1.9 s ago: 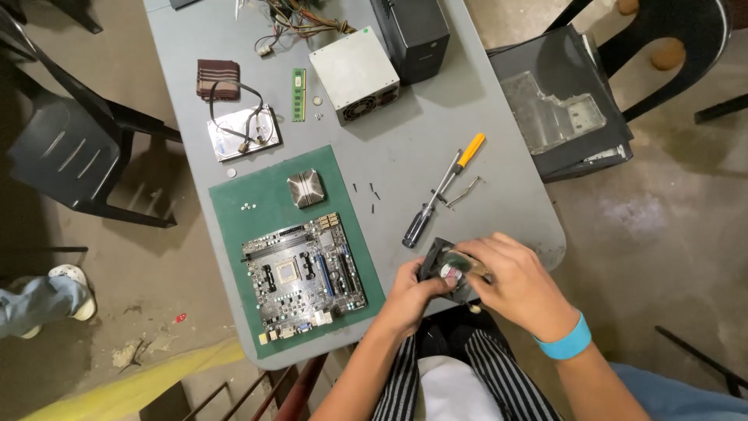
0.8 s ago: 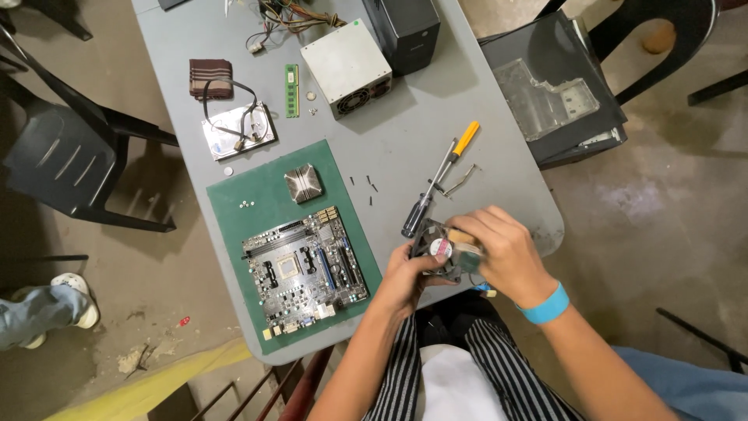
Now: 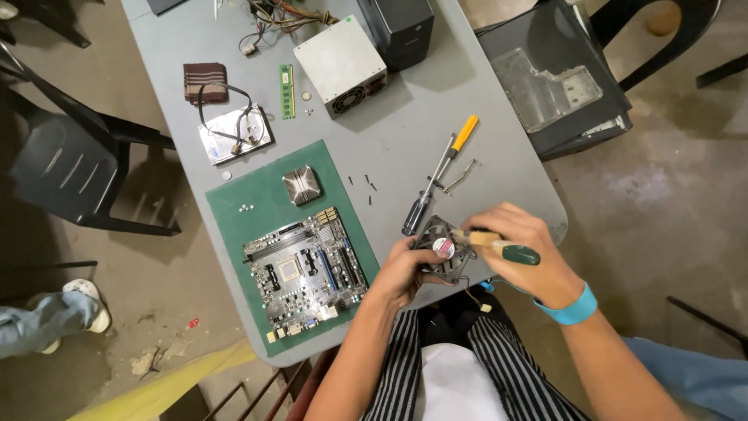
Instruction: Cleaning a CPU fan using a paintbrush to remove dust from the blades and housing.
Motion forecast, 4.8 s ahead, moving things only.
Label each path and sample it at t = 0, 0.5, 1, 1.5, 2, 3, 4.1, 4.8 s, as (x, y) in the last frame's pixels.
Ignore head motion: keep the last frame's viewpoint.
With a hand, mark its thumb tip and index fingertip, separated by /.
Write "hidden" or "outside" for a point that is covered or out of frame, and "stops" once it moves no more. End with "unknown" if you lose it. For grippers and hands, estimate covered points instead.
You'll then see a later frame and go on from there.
wooden paintbrush with green tip: (491, 243) (479, 252) (455, 250) (453, 254) (450, 255) (572, 190) (559, 248) (469, 231)
left hand: (450, 252)/(447, 246) (457, 253)/(452, 251) (448, 255)/(450, 247) (445, 254)/(445, 247) (438, 256)/(439, 249) (434, 253)/(436, 232) (448, 253)/(442, 234) (454, 244)/(448, 224)
right hand: (476, 234)/(465, 229) (488, 262)/(462, 236) (464, 247)/(458, 237) (469, 252)/(457, 234) (472, 250)/(455, 234) (496, 220)/(511, 200) (496, 242)/(497, 229) (468, 237)/(464, 217)

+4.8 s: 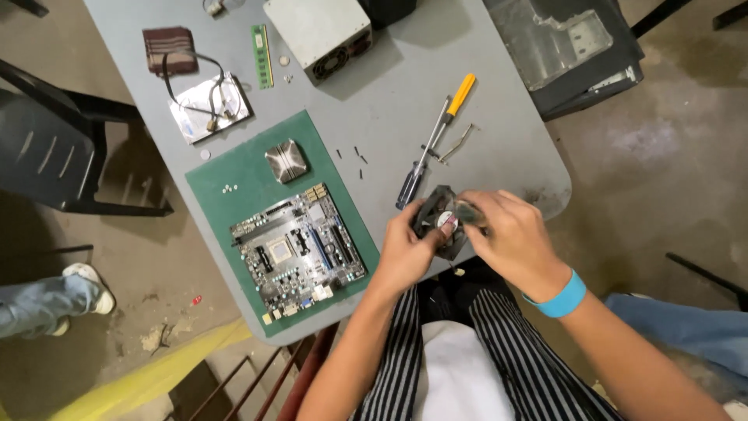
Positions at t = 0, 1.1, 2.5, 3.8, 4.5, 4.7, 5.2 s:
wooden paintbrush with green tip: (467, 214) (497, 180) (487, 190) (458, 198) (457, 200) (529, 148) (477, 197)
right hand: (467, 219)/(462, 198) (472, 209)/(490, 200) (486, 200)/(477, 189) (479, 207)/(458, 189) (467, 204)/(451, 190) (484, 181)/(507, 172) (491, 218)/(489, 206)

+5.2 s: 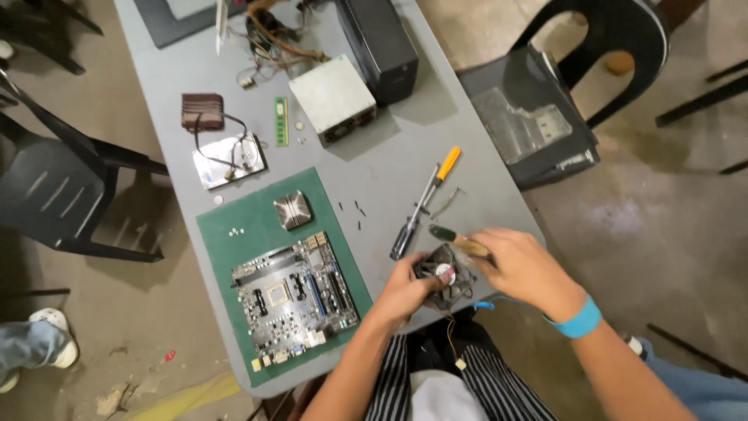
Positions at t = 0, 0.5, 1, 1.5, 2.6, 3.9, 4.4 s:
black CPU fan: (444, 276) (442, 277) (431, 257) (426, 243) (436, 240) (443, 264) (448, 269)
wooden paintbrush with green tip: (465, 244) (490, 222) (497, 244) (502, 238) (518, 236) (572, 275) (580, 289)
left hand: (452, 274)/(445, 260) (452, 276)/(443, 257) (437, 262)/(418, 234) (432, 255)/(415, 229) (437, 246)/(418, 223) (442, 268)/(424, 233) (447, 272)/(436, 245)
right hand: (478, 263)/(475, 253) (455, 247)/(463, 230) (463, 271)/(480, 270) (454, 256)/(466, 249) (463, 250)/(471, 242) (499, 272)/(507, 256) (508, 273)/(525, 256)

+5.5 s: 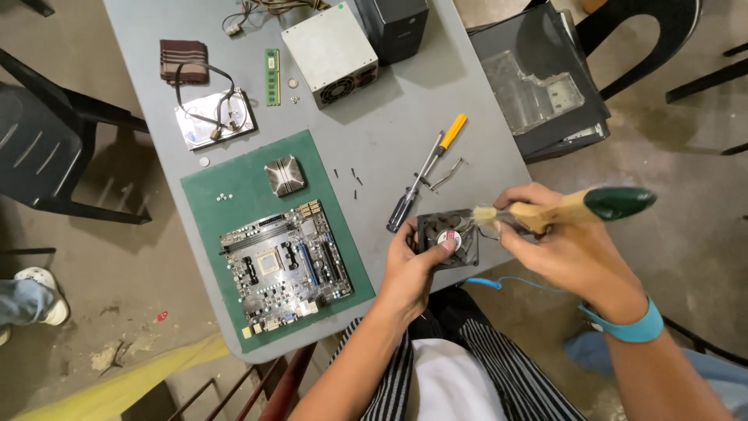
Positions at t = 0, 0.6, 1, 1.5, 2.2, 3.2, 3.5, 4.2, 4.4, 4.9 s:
black CPU fan: (449, 240) (445, 230) (439, 223) (434, 228) (425, 221) (423, 224) (425, 227) (419, 229) (423, 223) (430, 229)
wooden paintbrush with green tip: (549, 213) (505, 211) (520, 199) (497, 208) (516, 225) (505, 220) (495, 245) (480, 251) (472, 245) (488, 234)
left hand: (458, 240)/(439, 224) (456, 236)/(438, 220) (446, 222)/(428, 206) (443, 230)/(428, 215) (427, 217)/(412, 209) (422, 215)/(407, 201) (426, 219)/(411, 203) stops
right hand: (494, 231)/(496, 202) (457, 223)/(465, 204) (485, 209)/(489, 189) (467, 213)/(484, 215) (486, 214)/(501, 213) (485, 207)/(483, 210) (470, 238)/(465, 235) (457, 246)/(461, 244) (458, 227)/(462, 235) (478, 221)/(474, 225)

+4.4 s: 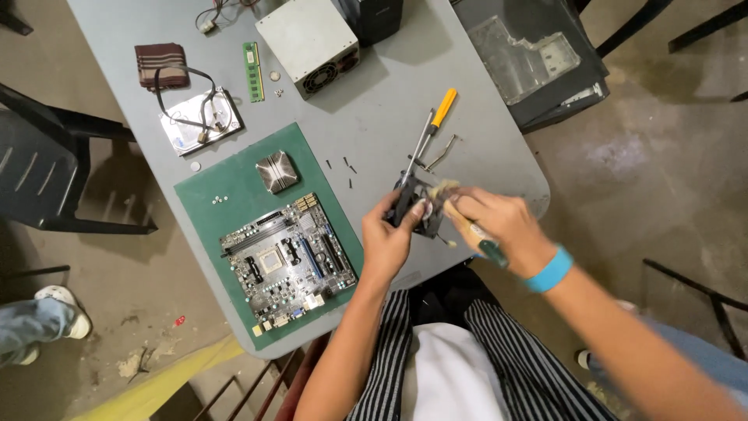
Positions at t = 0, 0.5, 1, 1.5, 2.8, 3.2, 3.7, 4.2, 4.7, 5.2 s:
black CPU fan: (418, 207) (426, 212) (425, 217) (427, 224) (422, 221) (413, 215) (423, 219) (421, 211) (421, 203) (422, 195)
wooden paintbrush with green tip: (467, 226) (482, 213) (459, 243) (551, 197) (481, 240) (566, 242) (520, 265) (486, 202) (466, 237) (469, 234)
left hand: (423, 204)/(409, 189) (420, 207)/(406, 190) (427, 217)/(413, 201) (422, 218)/(412, 200) (423, 219)/(401, 209) (401, 212)/(393, 200) (412, 216)/(402, 213) (425, 210)/(401, 201) (418, 203)/(405, 198) (419, 195)/(406, 189)
right hand: (452, 209)/(457, 217) (471, 201)/(467, 205) (449, 243)/(436, 233) (500, 198)/(516, 178) (450, 244)/(448, 235) (513, 238)/(521, 221) (480, 256)/(472, 243) (453, 206)/(462, 219) (461, 214)/(459, 219) (460, 230)/(449, 228)

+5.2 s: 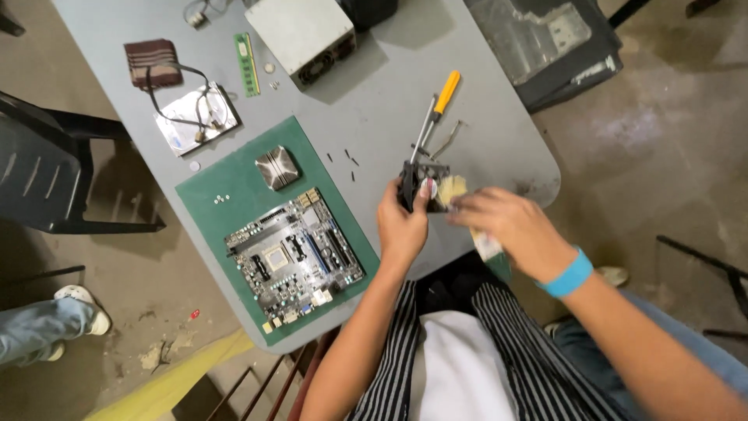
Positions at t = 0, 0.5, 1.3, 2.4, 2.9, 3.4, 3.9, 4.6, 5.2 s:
black CPU fan: (427, 188) (423, 190) (428, 206) (441, 213) (435, 217) (440, 224) (441, 226) (439, 239) (439, 236)
wooden paintbrush with green tip: (477, 228) (472, 231) (530, 230) (527, 242) (509, 263) (511, 255) (569, 248) (563, 262) (508, 266)
left hand: (424, 189)/(410, 182) (422, 184)/(411, 185) (435, 208)/(413, 198) (451, 208)/(436, 203) (448, 213)/(432, 205) (451, 218)/(438, 213) (443, 221)/(431, 219) (445, 229)/(438, 213) (437, 227)/(425, 216)
right hand: (468, 225)/(456, 223) (460, 230)/(450, 226) (499, 225)/(500, 211) (487, 225)/(492, 219) (483, 248)/(477, 243) (480, 240)/(477, 240) (526, 226)/(531, 218) (521, 238)/(525, 231) (479, 245)/(474, 248)

